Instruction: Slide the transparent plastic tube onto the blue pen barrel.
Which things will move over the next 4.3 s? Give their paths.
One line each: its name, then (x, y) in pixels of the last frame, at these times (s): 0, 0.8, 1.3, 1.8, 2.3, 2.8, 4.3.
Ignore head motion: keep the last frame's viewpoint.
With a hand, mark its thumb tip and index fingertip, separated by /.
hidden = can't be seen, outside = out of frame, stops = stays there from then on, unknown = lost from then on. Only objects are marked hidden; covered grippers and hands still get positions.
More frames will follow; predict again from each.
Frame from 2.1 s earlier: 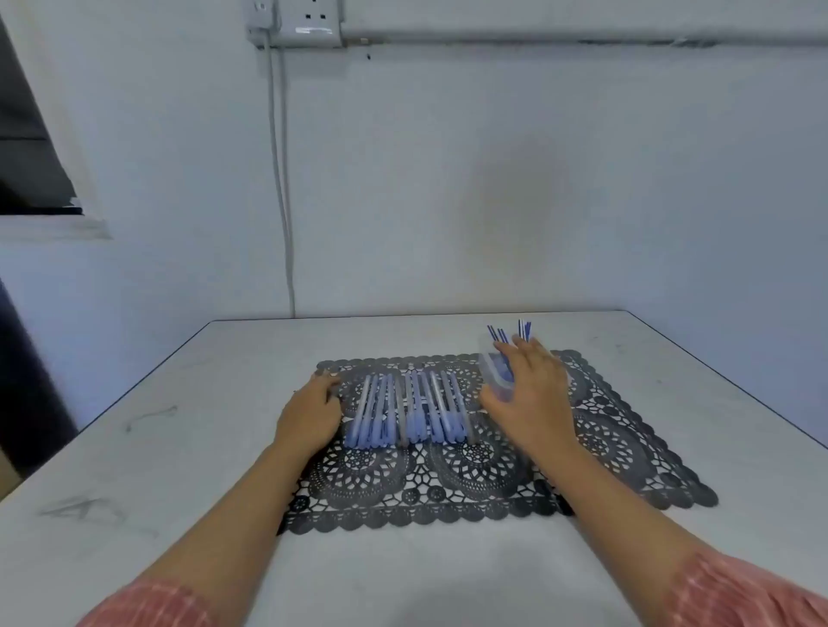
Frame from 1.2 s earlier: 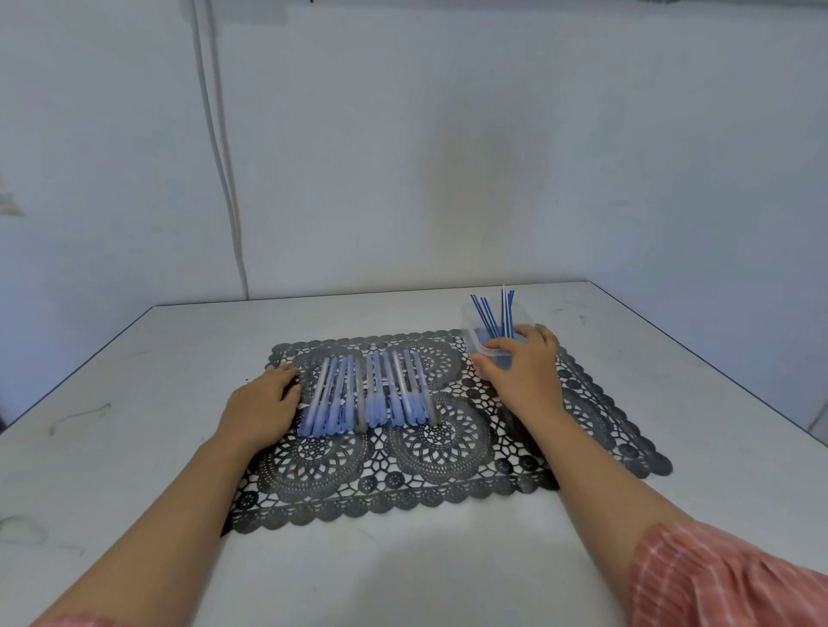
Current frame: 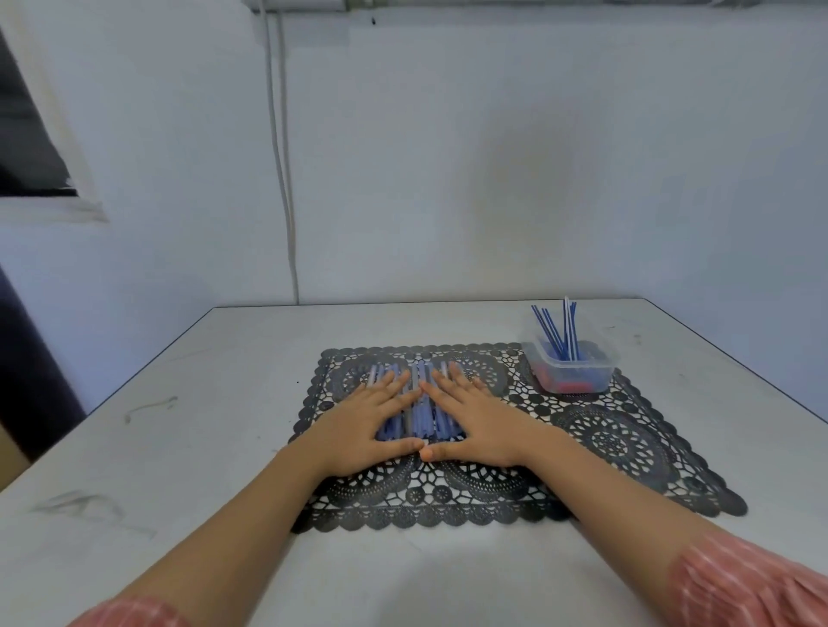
bunch of blue pens: (414, 401) (417, 371) (417, 370) (412, 376) stops
translucent pen with gray cap: (469, 395) (469, 395) (469, 395) (469, 395) (466, 367) (471, 349) (402, 375)
left hand: (421, 443)/(424, 379) (423, 399)/(425, 358) (425, 403)/(427, 356) (340, 359)/(335, 333) (345, 365)/(334, 344) (343, 355)/(335, 333) (389, 374)/(389, 378)
right hand: (423, 452)/(422, 376) (418, 396)/(423, 353) (419, 395)/(424, 350) (469, 361)/(469, 342) (471, 380)/(471, 377) (470, 365)/(471, 355) (444, 364)/(436, 356)

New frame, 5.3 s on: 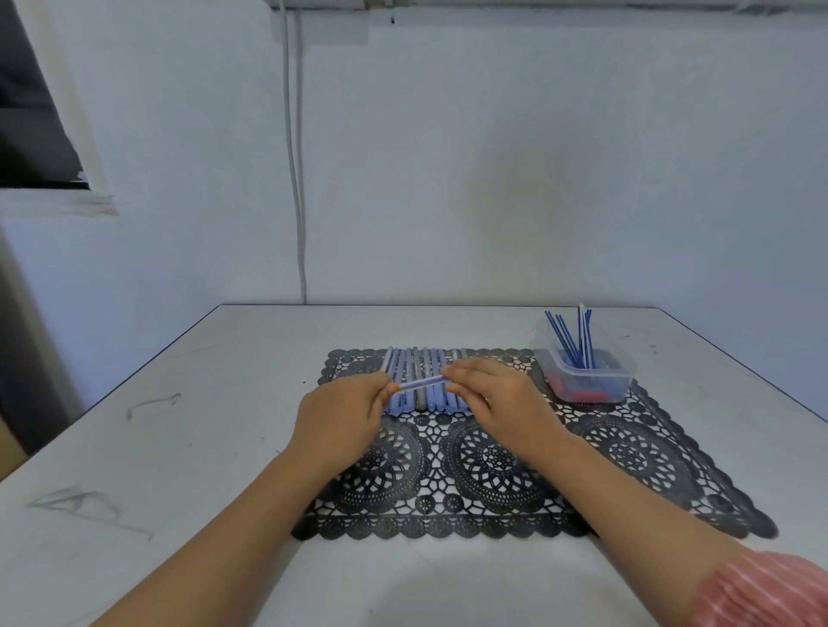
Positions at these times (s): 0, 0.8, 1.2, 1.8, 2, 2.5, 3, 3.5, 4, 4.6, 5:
small translucent pen tip: hidden hidden hidden hidden hidden hidden (446, 390) (449, 382) (467, 387) (485, 393) hidden
left hand: (393, 373)/(378, 402) (399, 383)/(393, 402) (401, 385)/(393, 404) (398, 388)/(392, 401) (400, 385)/(393, 400) (391, 385)/(388, 395) (384, 380)/(382, 383) stops
right hand: (452, 384)/(445, 370) (449, 383)/(439, 400) (452, 386)/(434, 384) (449, 399)/(447, 383) (453, 391)/(450, 380) (455, 389)/(439, 375) (451, 395)/(441, 389) (448, 380)/(428, 350) (495, 357)/(492, 355) (492, 390)/(478, 381) (485, 370)/(470, 350)

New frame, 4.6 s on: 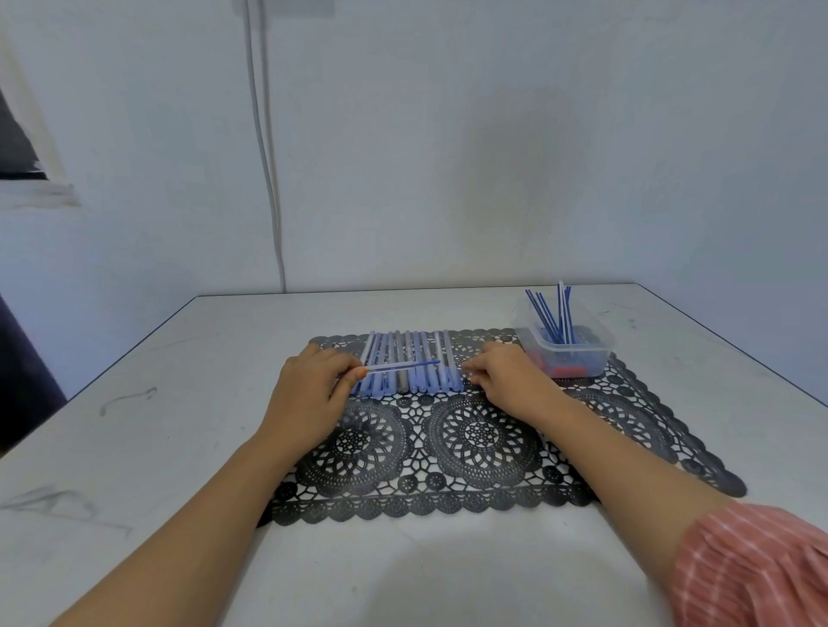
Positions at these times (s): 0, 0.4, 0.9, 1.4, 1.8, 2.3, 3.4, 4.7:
thin blue ink refill: hidden hidden hidden (423, 367) (478, 334) (501, 385) stops
right hand: (473, 369)/(460, 361) (465, 350)/(450, 331) (439, 383)/(419, 355) (468, 393)/(435, 372) (515, 355)/(495, 337) (509, 366)/(491, 373) (533, 309)/(508, 304) (564, 298)/(543, 291)

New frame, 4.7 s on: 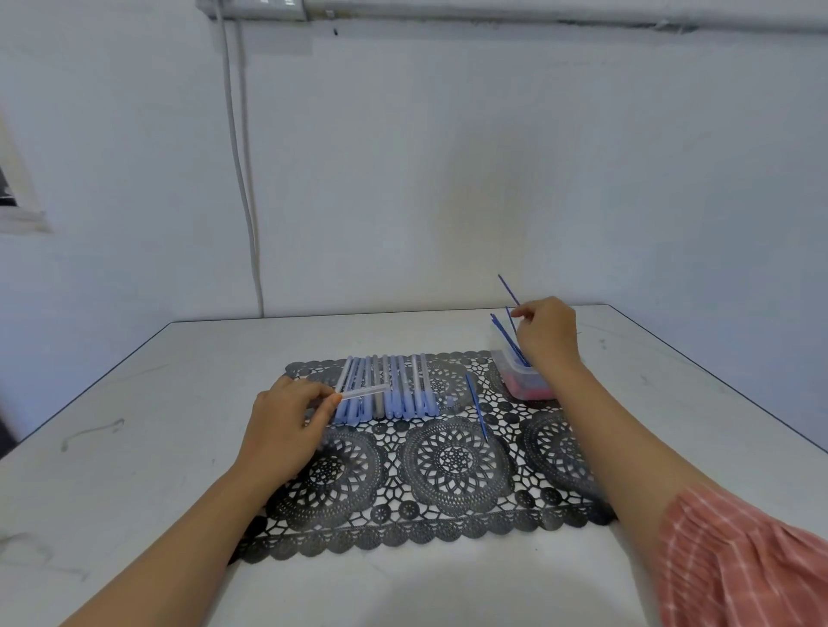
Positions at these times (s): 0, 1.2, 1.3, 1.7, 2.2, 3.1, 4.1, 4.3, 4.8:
thin blue ink refill: (516, 301) hidden hidden hidden hidden hidden (413, 378) (399, 381) (373, 387)
left hand: (335, 395)/(340, 404) (328, 388)/(333, 397) (329, 388)/(334, 396) (331, 390)/(336, 395) (336, 390)/(339, 396) (339, 390)/(343, 393) (338, 389)/(344, 383) (339, 389)/(344, 384) (335, 389)/(339, 388)
right hand: (535, 322)/(515, 315) (407, 370)/(380, 362) (411, 373)/(382, 363) (404, 378)/(384, 369) (402, 379)/(386, 373) (405, 381)/(389, 376) (395, 377)/(430, 368) (398, 378)/(420, 371) (426, 393)/(391, 375)

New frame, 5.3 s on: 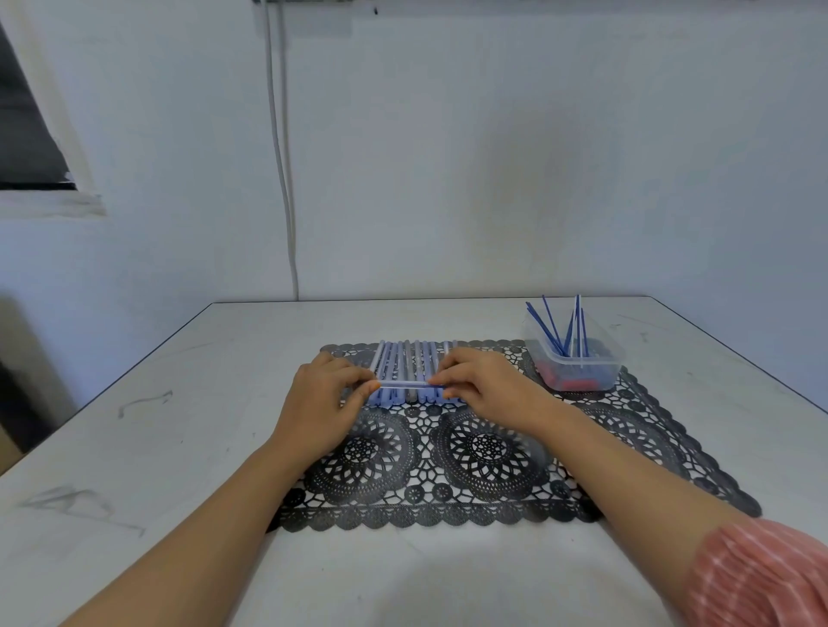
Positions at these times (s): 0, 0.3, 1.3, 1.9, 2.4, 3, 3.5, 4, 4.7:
small translucent pen tip: hidden hidden (485, 389) (482, 386) (479, 386) (438, 362) (435, 367) (433, 369) hidden
right hand: (447, 386)/(427, 376) (432, 391)/(432, 385) (469, 323)/(459, 332) (480, 382)/(473, 369) (477, 388)/(476, 389) (440, 363)/(437, 355) (440, 368)/(434, 357) (439, 373)/(432, 359) (438, 359)/(436, 365)

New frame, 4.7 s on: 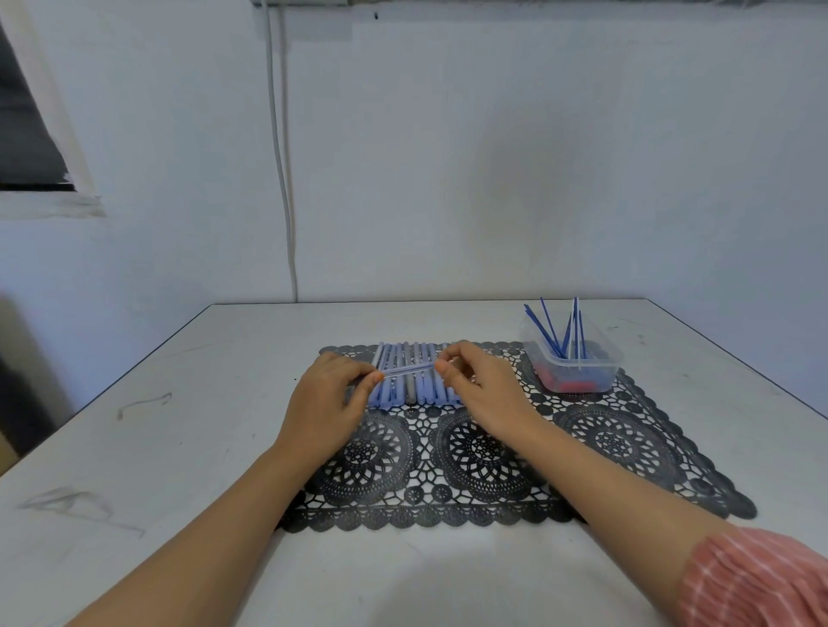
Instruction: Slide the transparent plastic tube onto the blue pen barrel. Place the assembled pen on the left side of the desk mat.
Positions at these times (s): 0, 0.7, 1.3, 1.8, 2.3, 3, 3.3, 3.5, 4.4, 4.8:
translucent pen with gray cap: (395, 372) (399, 381) (399, 378) (398, 379) (384, 360) (295, 378) (297, 377) (298, 377) (293, 385) (293, 385)
translucent pen with blue cap: hidden hidden hidden hidden hidden (463, 374) (464, 374) (465, 373) (376, 366) (404, 380)
left hand: (379, 371)/(381, 376) (385, 376)/(387, 379) (385, 375)/(386, 379) (386, 376)/(388, 376) (363, 373)/(375, 355) (292, 383)/(291, 371) (298, 384)/(292, 369) (304, 372)/(289, 359) (383, 356)/(386, 359) (412, 382)/(404, 373)
right hand: (437, 360)/(435, 367) (434, 378)/(442, 383) (433, 372)/(441, 368) (436, 370)/(438, 373) (450, 361)/(446, 342) (469, 385)/(463, 383) (470, 387)/(461, 381) (474, 381)/(462, 373) (409, 383)/(402, 369) (437, 367)/(428, 339)

